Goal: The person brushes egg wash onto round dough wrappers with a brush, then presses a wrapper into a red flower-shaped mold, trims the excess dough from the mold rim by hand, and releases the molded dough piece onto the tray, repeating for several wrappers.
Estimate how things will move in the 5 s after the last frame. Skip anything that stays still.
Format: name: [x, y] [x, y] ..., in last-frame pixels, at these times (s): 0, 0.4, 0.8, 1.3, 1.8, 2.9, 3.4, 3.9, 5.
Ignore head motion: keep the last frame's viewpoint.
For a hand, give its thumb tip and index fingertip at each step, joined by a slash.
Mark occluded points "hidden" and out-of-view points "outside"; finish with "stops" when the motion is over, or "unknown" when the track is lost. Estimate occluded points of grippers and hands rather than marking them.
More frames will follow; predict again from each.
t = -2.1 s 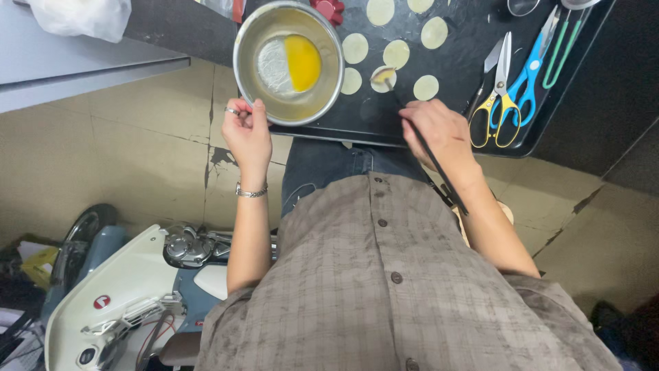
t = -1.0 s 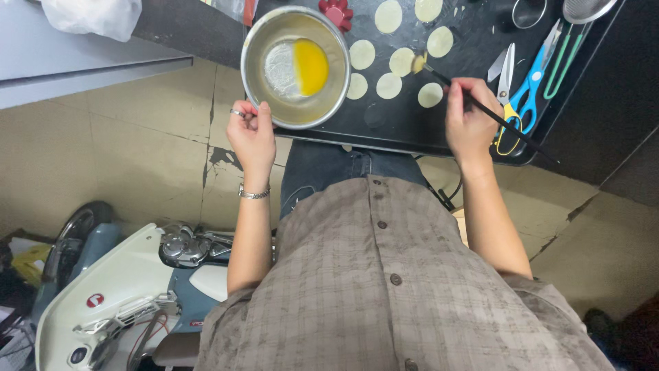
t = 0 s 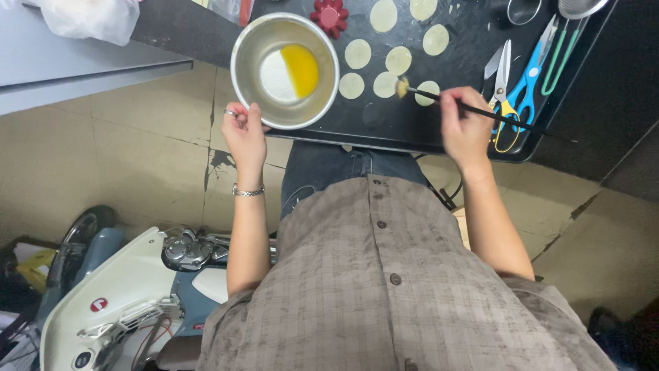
steel bowl of egg wash: [285, 71] [278, 75] [278, 75] [278, 75] [278, 75] [278, 75] [278, 75] [278, 75] [303, 68]
long black-handled brush: [479, 111] [434, 85] [442, 74] [447, 35] [447, 31] [410, 57] [436, 5] [418, 7] [422, 90]
round dough wrapper: [351, 86] [351, 86] [352, 79] [354, 80] hidden hidden [365, 106] stops
round dough wrapper: [357, 54] [357, 54] [357, 54] [357, 54] [357, 54] [357, 54] [366, 48] [375, 42] [372, 48]
left hand: [253, 105]/[252, 113] [257, 113]/[248, 104] [348, 91]/[350, 78] [352, 92]/[356, 81] [383, 91]/[377, 79] [383, 95]/[393, 78] [364, 36]/[367, 19] [369, 60]/[373, 43] [274, 108]/[272, 118]
right hand: [447, 96]/[445, 99] [425, 99]/[441, 89] [433, 91]/[438, 87] [432, 42]/[447, 25] [431, 38]/[440, 28] [400, 71]/[410, 45] [416, 5]/outside [391, 16]/outside [376, 79]/[372, 77]

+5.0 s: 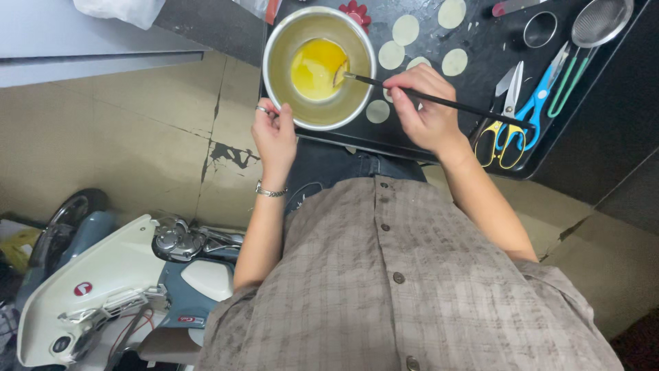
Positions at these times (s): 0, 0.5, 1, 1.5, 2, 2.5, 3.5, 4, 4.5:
long black-handled brush: [437, 100] [485, 63] [480, 76] [471, 71] [472, 97] [453, 104] [491, 122] [509, 109] [534, 93]
right hand: [393, 86]/[389, 83] [460, 49]/[458, 45] [452, 59]/[449, 57] [452, 58]/[450, 54] [441, 78]/[439, 77] [431, 87]/[430, 87] [466, 101]/[463, 98] [496, 92]/[493, 90] [513, 68]/[508, 66]

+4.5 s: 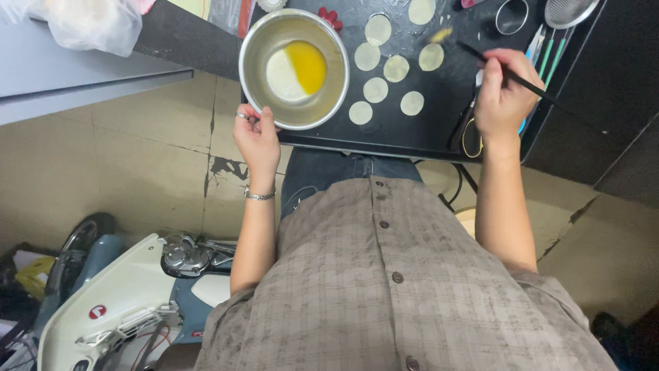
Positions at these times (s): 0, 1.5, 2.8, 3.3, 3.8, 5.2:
long black-handled brush: [515, 79] [411, 157] [438, 164] [441, 123] [466, 167] [455, 163]
right hand: [491, 56]/[486, 55] [399, 150]/[395, 142] [417, 151]/[415, 146] [429, 117]/[426, 114] [448, 153]/[442, 153] [440, 151]/[436, 149]

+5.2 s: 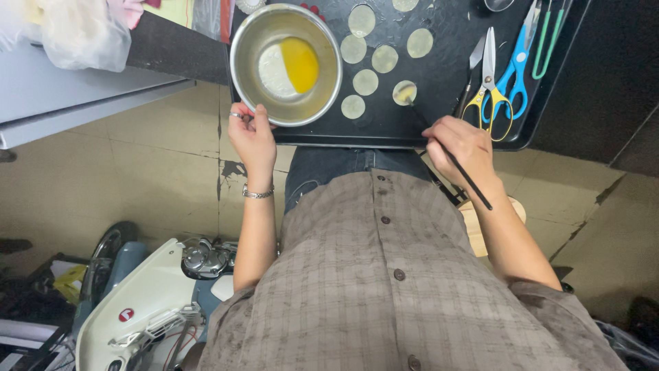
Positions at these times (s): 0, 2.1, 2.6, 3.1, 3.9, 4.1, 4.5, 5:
steel bowl of egg wash: [285, 65] [632, 75] stops
long black-handled brush: [447, 151] [628, 98] stops
red flower-shaped mold: [311, 10] [311, 10] [312, 38] [349, 52] [360, 52] [364, 54] stops
round dough wrapper: [361, 21] [361, 21] [361, 26] [342, 69] [359, 68] [364, 70] stops
right hand: [437, 139]/[433, 138] [360, 35]/[373, 8] [375, 26]/[379, 22] [367, 81]/[371, 77] [391, 69]/[399, 51] [378, 73]/[390, 37] [372, 74]/[383, 37] [379, 70]/[385, 39]

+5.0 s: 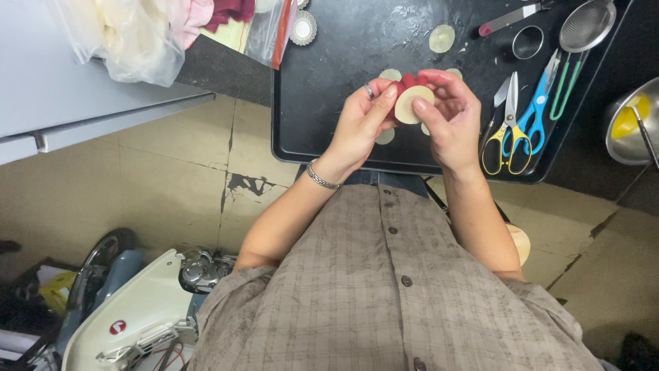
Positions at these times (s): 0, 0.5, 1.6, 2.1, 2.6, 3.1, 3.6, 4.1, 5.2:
red flower-shaped mold: [411, 91] [409, 92] [376, 92] [327, 98] [322, 87] [342, 91] [343, 102] [364, 142] [350, 85]
red flower-shaped mold: hidden hidden hidden hidden [353, 4] [356, 101] [354, 97] [366, 149] [356, 79]
round dough wrapper: [414, 104] [410, 107] [376, 106] [326, 108] [322, 96] [344, 95] hidden hidden hidden
round dough wrapper: [442, 38] [442, 38] [442, 38] [442, 38] [442, 38] [442, 38] [442, 38] [442, 38] [401, 94]
left hand: [390, 89]/[403, 92] [387, 91]/[401, 93] [349, 91]/[362, 93] [300, 101]/[311, 100] [294, 90]/[305, 88] [317, 88]/[336, 88] [355, 114]/[349, 99] [360, 169]/[353, 153] [333, 76]/[348, 73]
right hand: [416, 103]/[422, 75] [420, 105]/[422, 75] [441, 61]/[426, 42] unknown

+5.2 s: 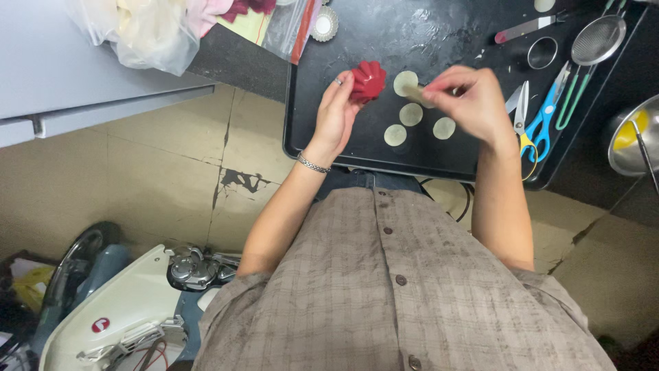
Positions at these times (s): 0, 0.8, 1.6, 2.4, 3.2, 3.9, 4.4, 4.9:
red flower-shaped mold: [364, 85] [391, 89] [390, 96] stops
red flower-shaped mold: [369, 79] [393, 91] [392, 98] stops
round dough wrapper: [418, 96] [393, 103] [390, 114] [398, 111] stops
left hand: [348, 75]/[362, 72] [368, 88]/[386, 86] [365, 96]/[385, 93] [368, 96]/[388, 92] [371, 96]/[386, 96] stops
right hand: [428, 95]/[429, 90] [416, 95]/[416, 88] [409, 106]/[414, 101] [389, 118]/[410, 81] [402, 102]/[404, 87] [403, 108]/[406, 85] [414, 115]/[409, 90] [408, 116]/[409, 92]

